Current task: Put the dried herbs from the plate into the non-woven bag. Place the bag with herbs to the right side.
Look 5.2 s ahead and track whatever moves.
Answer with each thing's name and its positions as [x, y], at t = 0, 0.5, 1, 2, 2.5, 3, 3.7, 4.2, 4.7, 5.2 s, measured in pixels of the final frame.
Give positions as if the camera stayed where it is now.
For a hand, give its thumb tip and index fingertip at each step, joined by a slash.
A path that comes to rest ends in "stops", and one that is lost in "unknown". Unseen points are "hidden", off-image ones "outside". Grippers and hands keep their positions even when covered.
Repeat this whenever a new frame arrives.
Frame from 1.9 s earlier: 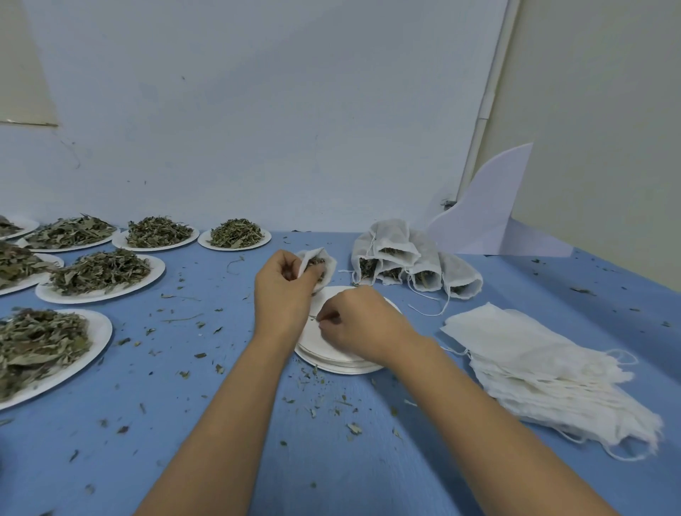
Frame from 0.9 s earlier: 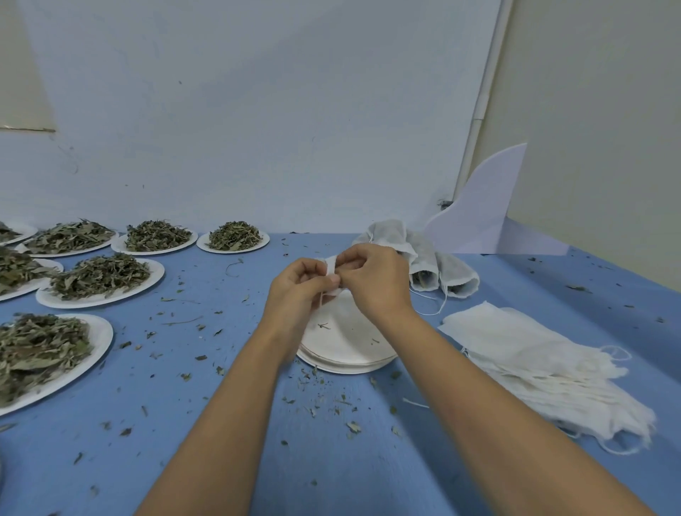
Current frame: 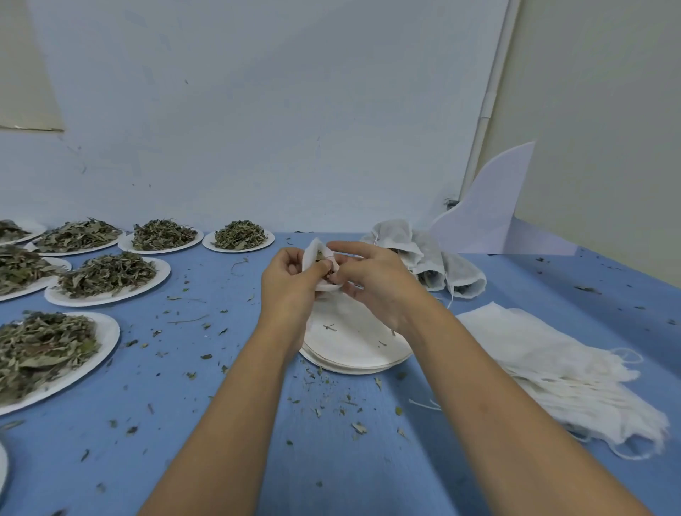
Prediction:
white non-woven drawstring bag: [319, 263] [334, 269] [354, 268] [326, 265] [339, 233] [343, 249] stops
white non-woven drawstring bag: [532, 340] [532, 340] [532, 340] [532, 340] [532, 340] [532, 340] [532, 333] [419, 243] [356, 245] [342, 260]
left hand: [331, 262]/[317, 261] [319, 272]/[309, 267] [340, 271]/[331, 266] [307, 267]/[303, 261] [327, 255]/[338, 247] [325, 257]/[338, 245] [428, 304]/[457, 303] [423, 300]/[410, 240] [327, 248]/[327, 249] [337, 260]/[334, 246]
right hand: [333, 281]/[322, 249] [349, 254]/[351, 250] [371, 266]/[361, 247] [338, 283]/[313, 253] [343, 249]/[335, 243] [361, 232]/[353, 228] [462, 319]/[468, 321] [452, 208]/[429, 203] [373, 254]/[368, 256] [350, 267]/[341, 255]

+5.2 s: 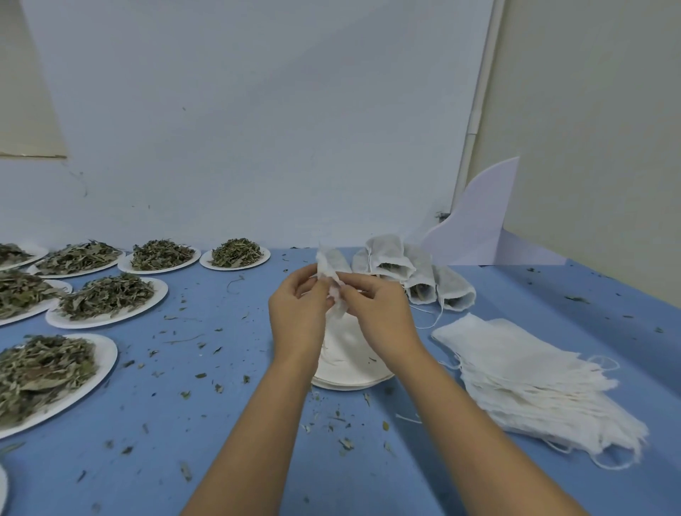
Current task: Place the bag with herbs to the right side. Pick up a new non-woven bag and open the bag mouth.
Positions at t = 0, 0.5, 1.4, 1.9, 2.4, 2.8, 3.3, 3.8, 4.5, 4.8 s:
white non-woven drawstring bag: [330, 279] [342, 298] [335, 280] [334, 299] [325, 281] [306, 273] [276, 260] [276, 251] [279, 247] [296, 230]
white paper plate for herbs: [235, 257] [235, 257] [235, 257] [235, 257] [235, 257] [235, 257] [235, 257] [235, 257] [236, 261] [254, 288]
heap of dried green herbs: [236, 252] [236, 252] [236, 252] [236, 252] [236, 252] [236, 252] [236, 252] [236, 252] [238, 255] [256, 282]
left hand: [325, 279]/[323, 265] [327, 296]/[327, 290] [324, 282]/[324, 276] [336, 306]/[327, 292] [310, 284]/[317, 261] [283, 263]/[293, 250] [259, 251]/[264, 247] [235, 263]/[240, 249] [240, 281]/[243, 284] [262, 309]/[267, 311]
right hand: [338, 285]/[330, 273] [354, 292]/[356, 271] [341, 286]/[340, 283] [333, 301]/[339, 303] [332, 280]/[331, 271] [330, 278]/[317, 278] [271, 251]/[277, 248] [300, 250]/[288, 252] [306, 247]/[293, 246] [319, 245]/[317, 246]

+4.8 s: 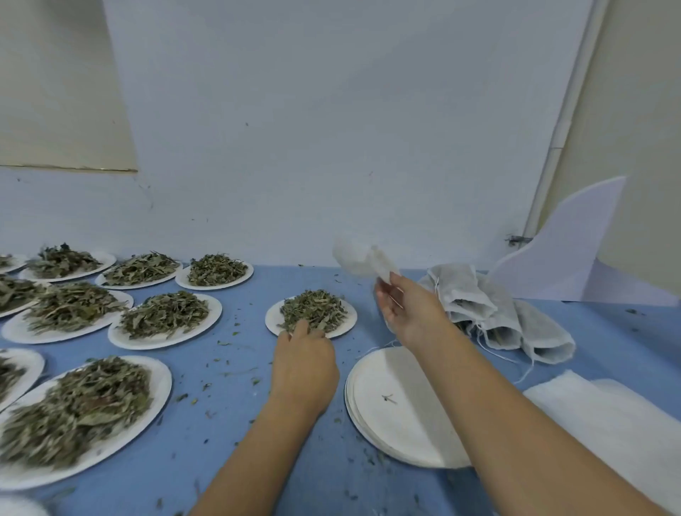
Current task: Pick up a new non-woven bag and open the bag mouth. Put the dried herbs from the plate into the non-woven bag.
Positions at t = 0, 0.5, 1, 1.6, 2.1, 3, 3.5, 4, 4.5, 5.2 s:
white non-woven drawstring bag: [362, 259] [360, 282] [370, 275] [465, 329] [488, 321] [335, 317] [278, 321] [345, 336] [373, 341] [354, 339]
white paper plate for herbs: [311, 317] [316, 332] [330, 317] [436, 405] [440, 411] [490, 478] stops
heap of dried green herbs: [313, 311] [316, 326] [331, 311] [423, 384] [422, 386] [404, 383] [403, 379] [402, 378] [419, 359] [412, 376]
left hand: [319, 344]/[323, 345] [259, 318]/[274, 320] [270, 309]/[274, 295] [351, 366]/[346, 353] [350, 352]/[349, 344] [311, 317]/[312, 310] [240, 322]/[237, 322] [328, 334]/[323, 319] [365, 335]/[362, 327] [382, 333]/[385, 335]
right hand: [385, 276]/[382, 276] [383, 304]/[379, 301] [400, 294]/[386, 285] [513, 367]/[493, 362] [522, 371]/[508, 360] [387, 358]/[395, 308] [397, 374]/[395, 334] [404, 374]/[408, 344] [428, 340]/[429, 325] [415, 356]/[411, 346]

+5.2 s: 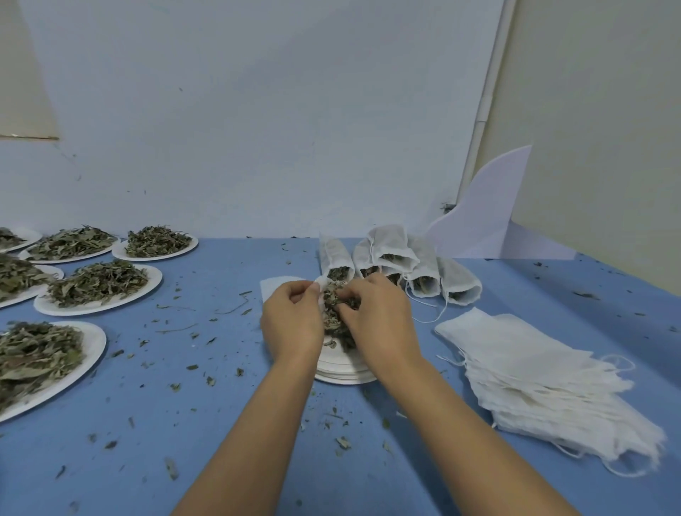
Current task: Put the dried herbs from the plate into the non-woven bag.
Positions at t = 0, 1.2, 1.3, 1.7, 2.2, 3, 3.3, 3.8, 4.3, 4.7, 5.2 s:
white non-woven drawstring bag: [285, 287] [293, 269] [294, 269] [298, 264] [307, 262] [305, 255] [302, 251] [315, 256] [313, 254] [321, 253] [311, 253]
left hand: [311, 281]/[314, 282] [340, 279]/[336, 275] [346, 273]/[336, 274] [340, 286]/[322, 270] [340, 291]/[327, 275] [317, 293]/[330, 281] [322, 282]/[330, 275] [347, 292]/[335, 278] [339, 288]/[329, 275] [340, 283]/[327, 272] [327, 283]/[320, 279]
right hand: [341, 298]/[338, 291] [346, 290]/[337, 277] [345, 285]/[333, 285] [339, 295]/[333, 266] [352, 279]/[342, 268] [337, 288]/[344, 275] [340, 284]/[343, 272] [349, 276]/[356, 278] [356, 274]/[349, 263] [358, 269]/[353, 259] [346, 279]/[340, 268]

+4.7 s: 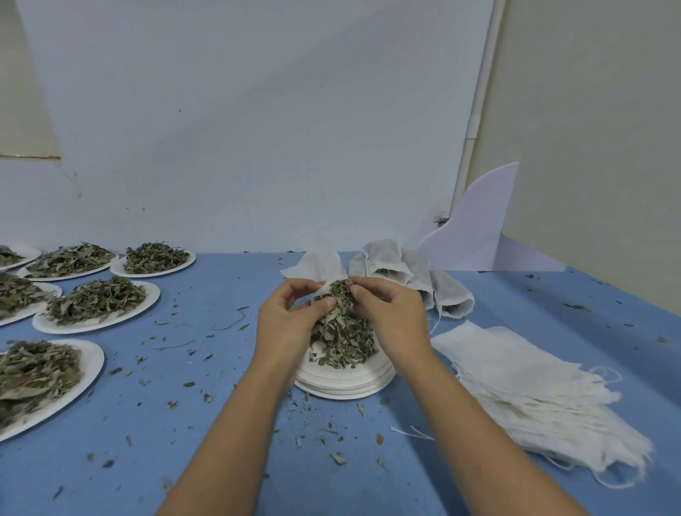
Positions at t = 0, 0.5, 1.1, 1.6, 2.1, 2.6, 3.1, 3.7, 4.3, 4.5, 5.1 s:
white non-woven drawstring bag: [316, 270] [306, 270] [303, 272] [326, 270] [335, 274] [344, 275] [331, 288] [330, 284] [344, 285] [342, 285] [336, 284]
heap of dried green herbs: [344, 329] [329, 331] [332, 328] [336, 331] [338, 332] [339, 332] [338, 335] [343, 337] [345, 339] [345, 346] [342, 345]
left hand: [335, 299]/[322, 288] [322, 299]/[315, 295] [329, 287]/[303, 289] [337, 299]/[313, 295] [328, 287]/[313, 284] [325, 288]/[324, 286] [336, 308]/[320, 300] [296, 300]/[309, 289] [342, 307]/[336, 290] [347, 303]/[320, 286] [340, 296]/[339, 277]
right hand: [352, 285]/[346, 275] [340, 295]/[335, 284] [352, 291]/[327, 286] [343, 287]/[337, 284] [347, 294]/[347, 297] [349, 289]/[343, 289] [345, 292]/[339, 296] [337, 295]/[333, 306] [360, 291]/[353, 295] [352, 299]/[345, 305] [354, 289]/[349, 292]

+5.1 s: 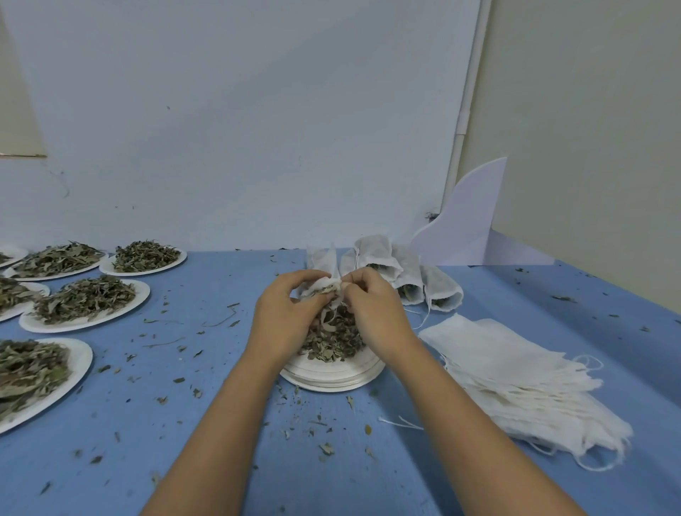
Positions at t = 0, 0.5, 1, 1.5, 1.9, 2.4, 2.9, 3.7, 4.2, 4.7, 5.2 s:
white non-woven drawstring bag: [325, 279] [304, 285] [329, 285] [327, 289] [315, 294] [318, 279] [311, 282] [299, 281] [262, 259] [260, 269] [268, 263]
heap of dried green herbs: [332, 334] [332, 334] [332, 334] [332, 334] [332, 334] [332, 334] [332, 334] [332, 334] [307, 325] [304, 336] [304, 336]
left hand: [328, 290]/[327, 271] [293, 296]/[303, 280] [319, 300]/[331, 274] [334, 303]/[328, 271] [316, 293]/[319, 279] [308, 285]/[302, 254] [299, 286]/[291, 287] [267, 270]/[276, 251] [225, 268]/[226, 250] [231, 280]/[240, 264] [283, 271]/[250, 257]
right hand: [343, 283]/[337, 286] [320, 291]/[317, 296] [348, 278]/[341, 280] [347, 277]/[339, 278] [330, 284]/[325, 288] [340, 277]/[333, 277] [326, 279]/[323, 278] [325, 276]/[332, 252] [299, 337]/[310, 294] [270, 284]/[291, 276] [301, 269]/[291, 280]

